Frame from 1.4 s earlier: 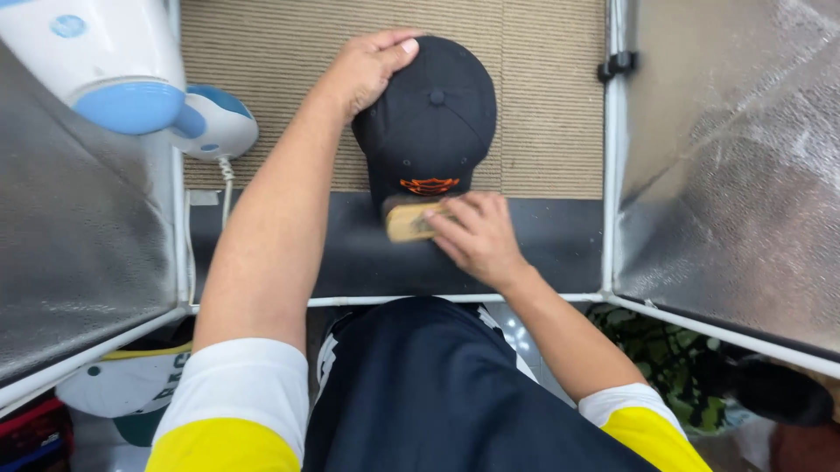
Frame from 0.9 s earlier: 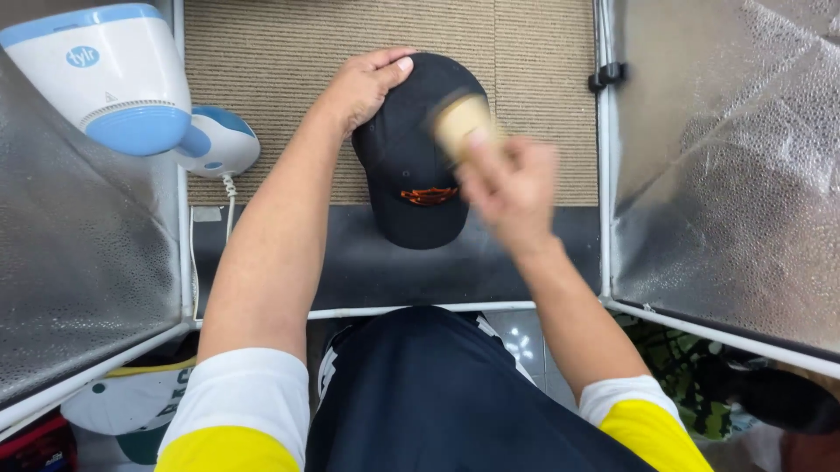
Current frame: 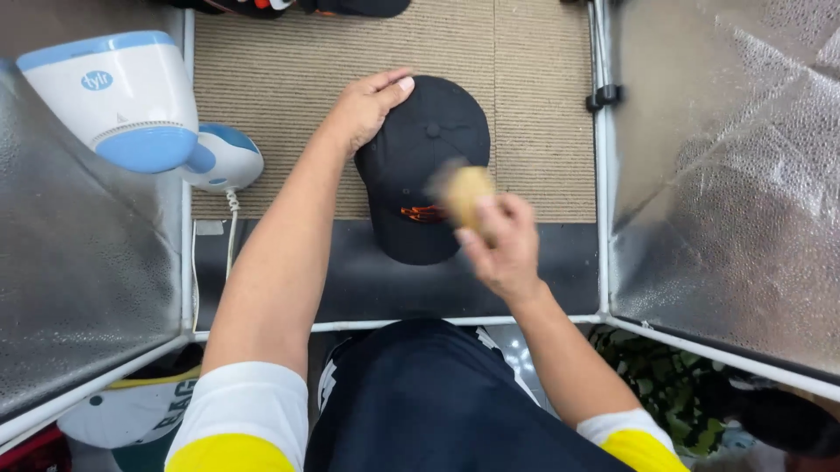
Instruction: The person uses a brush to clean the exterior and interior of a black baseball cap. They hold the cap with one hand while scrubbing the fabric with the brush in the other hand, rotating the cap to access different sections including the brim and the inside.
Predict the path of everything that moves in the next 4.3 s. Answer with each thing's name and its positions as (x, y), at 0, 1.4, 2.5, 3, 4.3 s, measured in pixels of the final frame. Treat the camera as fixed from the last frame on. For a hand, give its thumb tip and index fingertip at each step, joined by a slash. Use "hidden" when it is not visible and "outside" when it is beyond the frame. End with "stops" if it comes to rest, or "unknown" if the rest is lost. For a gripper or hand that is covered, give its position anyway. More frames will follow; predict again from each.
wooden cleaning brush: (470, 201) (456, 146) (508, 137) (493, 96) (362, 150)
left hand: (409, 83)/(413, 68) (384, 227)/(377, 217) (381, 227)/(374, 215) (379, 226)/(373, 213) (377, 174)/(363, 145)
right hand: (462, 229)/(477, 201) (467, 182)/(475, 147) (505, 152)/(512, 129) (488, 104)/(490, 85) (458, 135)/(448, 115)

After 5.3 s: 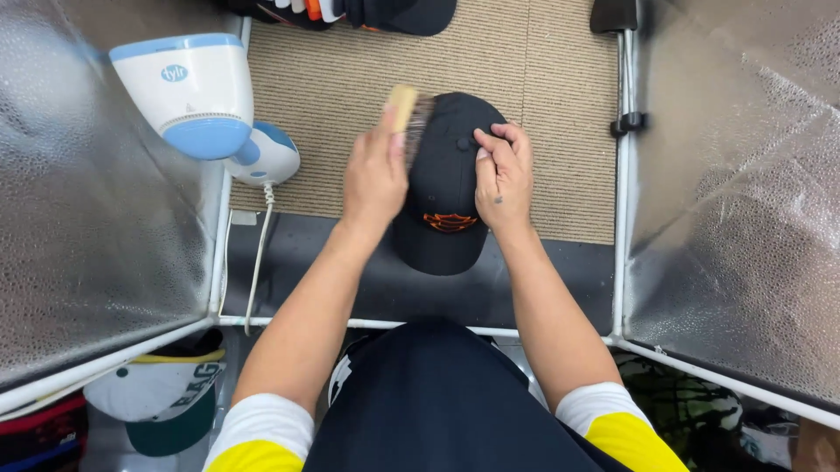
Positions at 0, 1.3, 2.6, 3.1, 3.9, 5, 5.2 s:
wooden cleaning brush: (403, 125) (417, 93) (493, 99) (429, 78) (456, 91) (437, 70) (486, 111)
left hand: (403, 147)/(393, 119) (430, 122)/(422, 98) (483, 112)/(488, 96) (445, 80)/(431, 76) (457, 92)/(449, 93) (444, 103)/(434, 89) (479, 114)/(481, 102)
right hand: (484, 153)/(474, 136) (470, 167)/(475, 164) (428, 195)/(430, 199) (429, 194)/(432, 198) (428, 199)/(432, 198) stops

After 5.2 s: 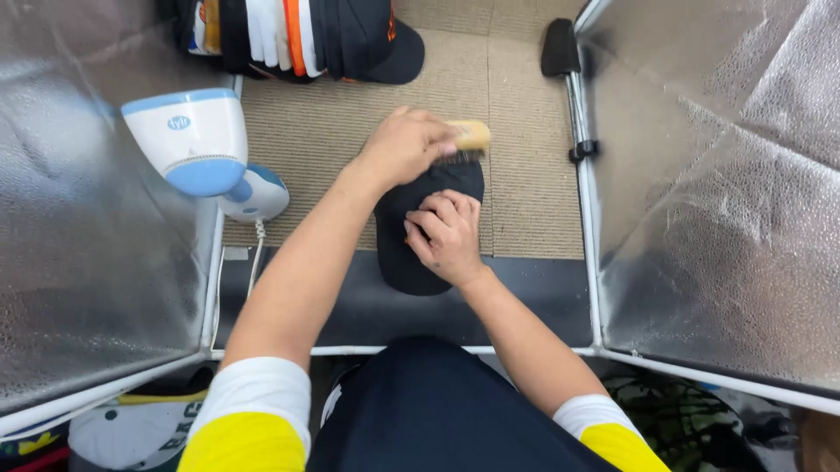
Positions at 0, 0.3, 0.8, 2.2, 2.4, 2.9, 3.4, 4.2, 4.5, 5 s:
black baseball cap with orange logo: (424, 207) (427, 206) (425, 207) (428, 228) (429, 229) (430, 229) (425, 228) (429, 225) (425, 226) (425, 231)
wooden cleaning brush: (455, 138) (433, 97) (441, 109) (370, 176) (382, 151) (447, 134) (392, 149) (375, 197) (353, 225) (404, 211)
left hand: (450, 140)/(451, 130) (438, 114)/(435, 106) (436, 122)/(437, 109) (359, 175)/(356, 170) (381, 170)/(372, 152) (445, 159)/(441, 146) (389, 152)/(383, 146) (382, 219)/(369, 198) (366, 244)/(347, 226) (383, 268)/(353, 256)
right hand: (407, 220)/(412, 218) (407, 217)/(409, 218) (408, 218)/(412, 216) (459, 211)/(490, 180) (455, 215)/(490, 185) (432, 253)/(438, 236) (426, 228)/(425, 215) (431, 222)/(433, 218) (431, 226)/(440, 207) (406, 242)/(402, 210)

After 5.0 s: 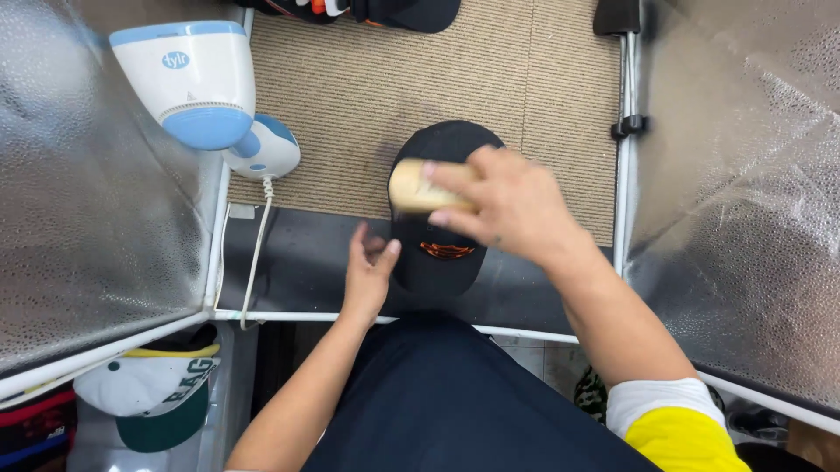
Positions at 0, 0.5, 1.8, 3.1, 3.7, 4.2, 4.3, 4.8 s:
wooden cleaning brush: (430, 187) (380, 223) (525, 179) (470, 193) (477, 183) (461, 133) (507, 99) (415, 198)
left hand: (399, 243)/(367, 227) (406, 258)/(400, 256) stops
right hand: (430, 222)/(428, 186) (385, 225)/(385, 214) (502, 138)/(496, 141) (489, 205)/(502, 176) (494, 203)/(501, 171) (466, 162)/(474, 138) (487, 132)/(500, 102) (412, 239)/(412, 210)

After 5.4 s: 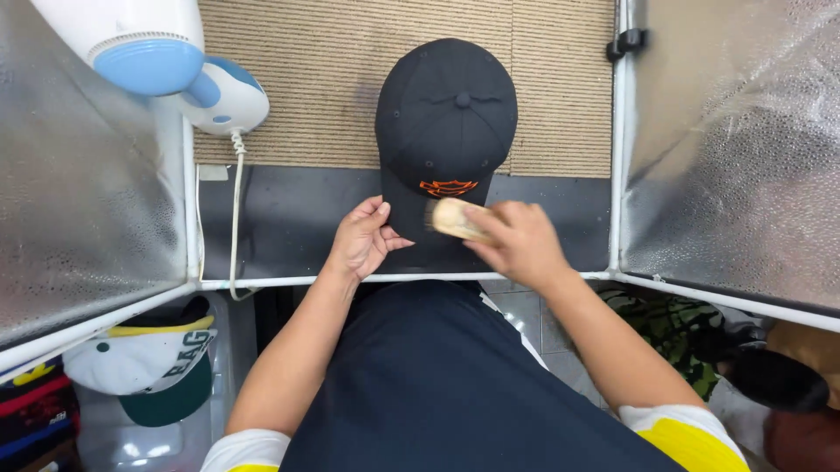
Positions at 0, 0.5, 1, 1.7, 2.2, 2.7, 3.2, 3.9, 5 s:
wooden cleaning brush: (459, 219) (512, 204) (533, 189) (473, 204) (514, 129) (530, 151) (536, 141) (519, 58) (504, 87)
left hand: (385, 207)/(392, 203) (383, 207)/(388, 203) (384, 209)/(388, 207) (400, 208)/(398, 205) (397, 211)/(396, 207) (397, 207)/(397, 204) (395, 204)/(382, 198) (474, 194)/(475, 161) (472, 195)/(473, 165)
right hand: (469, 242)/(464, 214) (516, 228)/(515, 190) (529, 213)/(532, 181) (493, 206)/(485, 199) (504, 160)/(531, 133) (532, 148)/(556, 132) (537, 149)/(558, 133) (522, 69)/(525, 58) (516, 104)/(526, 73)

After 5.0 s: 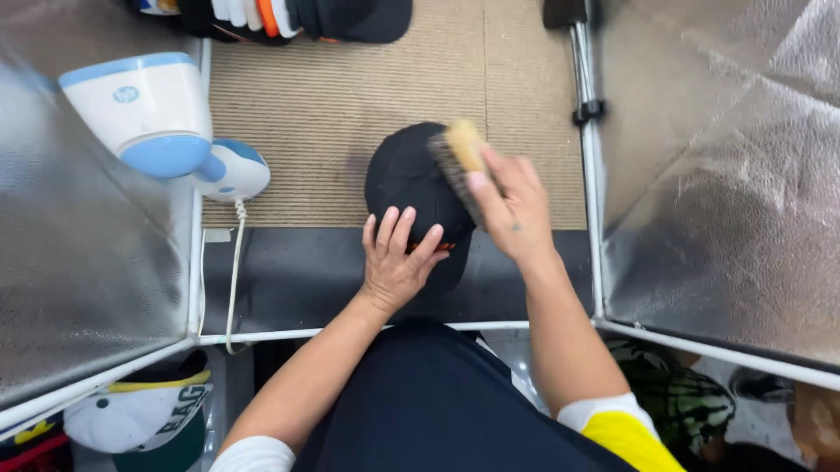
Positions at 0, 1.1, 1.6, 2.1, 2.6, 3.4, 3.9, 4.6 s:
wooden cleaning brush: (463, 165) (435, 148) (414, 117) (416, 103) (355, 203) (390, 181) (378, 157) (370, 173)
left hand: (445, 256)/(442, 231) (425, 154)/(426, 118) (413, 119)/(412, 116) (426, 124)/(416, 121) (357, 204)/(350, 191) (396, 209)/(379, 180) (386, 181)/(371, 158) (376, 199)/(355, 180)
right hand: (474, 179)/(482, 153) (410, 222)/(413, 198) (410, 217)/(414, 199) (410, 216)/(416, 196) (415, 208)/(420, 198) (419, 206)/(422, 201) (417, 205)/(420, 201) (418, 210)/(438, 180)

